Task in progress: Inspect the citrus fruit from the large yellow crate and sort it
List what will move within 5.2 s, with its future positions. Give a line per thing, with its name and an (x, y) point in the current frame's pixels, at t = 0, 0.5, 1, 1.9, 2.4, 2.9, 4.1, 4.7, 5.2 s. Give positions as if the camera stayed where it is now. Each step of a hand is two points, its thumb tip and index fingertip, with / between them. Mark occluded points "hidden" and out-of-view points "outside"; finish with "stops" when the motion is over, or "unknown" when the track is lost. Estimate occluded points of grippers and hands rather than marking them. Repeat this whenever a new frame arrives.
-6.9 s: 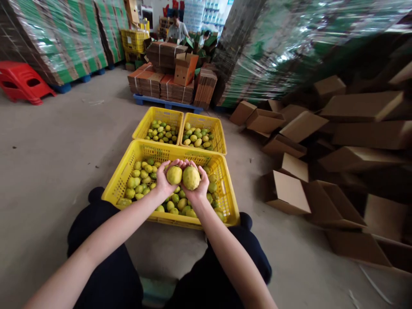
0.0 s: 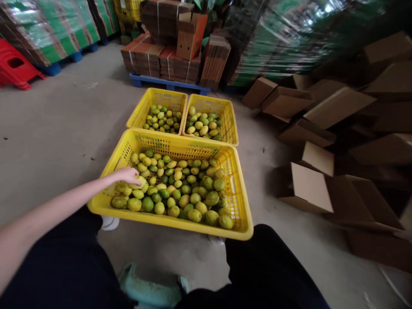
large pale yellow-green citrus fruit: (138, 183) (141, 181) (128, 181) (170, 180) (174, 177) (181, 184) (191, 197) (195, 200) (199, 198)
small bright yellow citrus fruit: hidden hidden (178, 173) (193, 194) (204, 184) (197, 189) (179, 186) (177, 180) (177, 185)
left hand: (144, 185)/(140, 179) (133, 174)/(143, 175) (123, 168)/(134, 171) (177, 199)/(175, 166) (181, 198)/(172, 160) (186, 198)/(183, 166) (169, 193)/(180, 169) (180, 194)/(181, 169) (179, 197)/(183, 173)

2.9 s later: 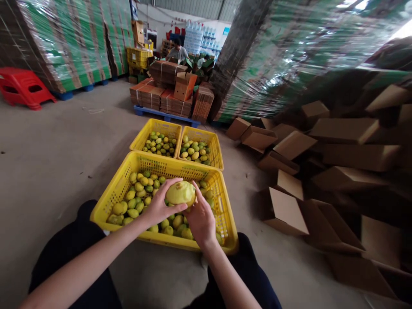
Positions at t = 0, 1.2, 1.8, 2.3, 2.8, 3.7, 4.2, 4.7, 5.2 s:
large pale yellow-green citrus fruit: (180, 194) (188, 203) (190, 207) (194, 204) (196, 195) (190, 199) stops
small bright yellow citrus fruit: (192, 198) (179, 195) (175, 193) (177, 194) (176, 191) (159, 189) (157, 190) (158, 192) (166, 189)
left hand: (184, 204)/(182, 180) (172, 199)/(180, 182) (178, 205)/(178, 184) (179, 204)/(182, 185) (178, 205)/(181, 181) (163, 174)/(165, 180) (158, 176)/(162, 178) (156, 179)/(165, 179) (172, 190)/(167, 178)
right hand: (197, 196)/(191, 181) (199, 196)/(187, 191) (198, 196)/(190, 196) (182, 208)/(199, 193) (189, 201)/(200, 182) (193, 189)/(188, 190) (196, 187)/(186, 187) (191, 191)/(185, 187) (186, 196)/(192, 186)

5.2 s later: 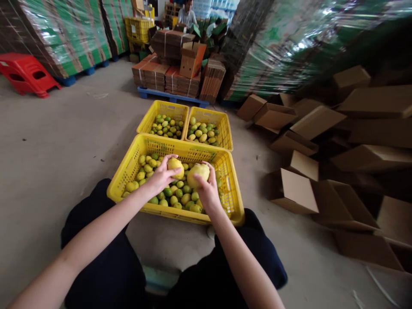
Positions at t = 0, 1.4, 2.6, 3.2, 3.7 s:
large pale yellow-green citrus fruit: (198, 175) (197, 177) (196, 188) (195, 197) (193, 182)
small bright yellow citrus fruit: (175, 167) (169, 171) (168, 180) (167, 189) (167, 169)
left hand: (182, 168)/(175, 157) (168, 158)/(176, 161) (175, 161)/(178, 175) (180, 171)/(178, 185) (170, 159)/(170, 160)
right hand: (195, 173)/(201, 164) (204, 163)/(194, 164) (201, 173)/(189, 173) (200, 187)/(186, 186) (196, 170)/(191, 170)

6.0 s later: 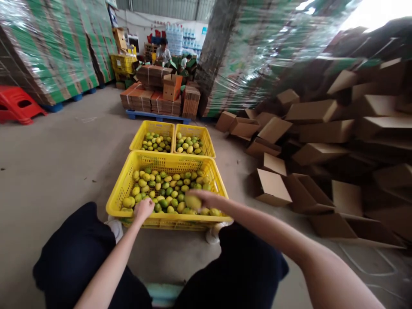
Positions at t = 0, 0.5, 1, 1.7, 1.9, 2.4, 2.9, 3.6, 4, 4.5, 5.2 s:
large green citrus fruit: hidden hidden hidden (177, 190) (166, 176) (141, 184) (140, 177) (173, 172) (179, 181) (179, 180) (176, 178)
small green citrus fruit: hidden hidden hidden hidden hidden hidden hidden (199, 179) (194, 183) (195, 177) (180, 188)
left hand: (151, 203)/(151, 206) (150, 204)/(151, 208) (170, 201)/(172, 197) (180, 194)/(179, 189) (166, 175)/(167, 174) (139, 174)/(144, 177) (137, 167)/(142, 170) (179, 179)/(176, 165) (182, 189)/(182, 177) (177, 171)/(180, 174) (176, 175)/(176, 167)
right hand: (195, 183)/(199, 183) (191, 210)/(190, 210) (192, 259)/(191, 256) (193, 232)/(191, 222) (193, 228)/(191, 220) (182, 201)/(181, 199) unknown

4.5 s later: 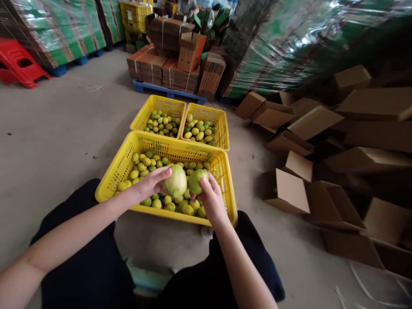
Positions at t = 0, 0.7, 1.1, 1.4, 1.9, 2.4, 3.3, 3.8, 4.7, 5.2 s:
large green citrus fruit: (175, 181) (174, 174) (184, 177) (190, 180) (192, 179) (194, 178) (189, 187) (193, 175) (186, 178) (185, 180)
small green citrus fruit: (198, 181) (177, 187) (168, 182) (174, 176) (171, 167) (175, 174) (174, 180) (175, 172) (172, 170) (173, 173)
left hand: (173, 171)/(179, 171) (174, 172)/(176, 161) (171, 172)/(174, 161) (177, 192)/(178, 173) (174, 177)/(176, 159) (178, 187)/(180, 165) (178, 174)/(176, 179) (177, 182)/(179, 161) (176, 175)/(175, 163) (176, 180)/(178, 162)
right hand: (199, 176)/(197, 179) (179, 168)/(172, 168) (195, 168)/(170, 167) (203, 169)/(180, 168) (182, 180)/(193, 169) (185, 178)/(194, 170) (192, 170)/(184, 178) (185, 181)/(196, 165) (192, 172)/(190, 174) (192, 170)/(185, 172)

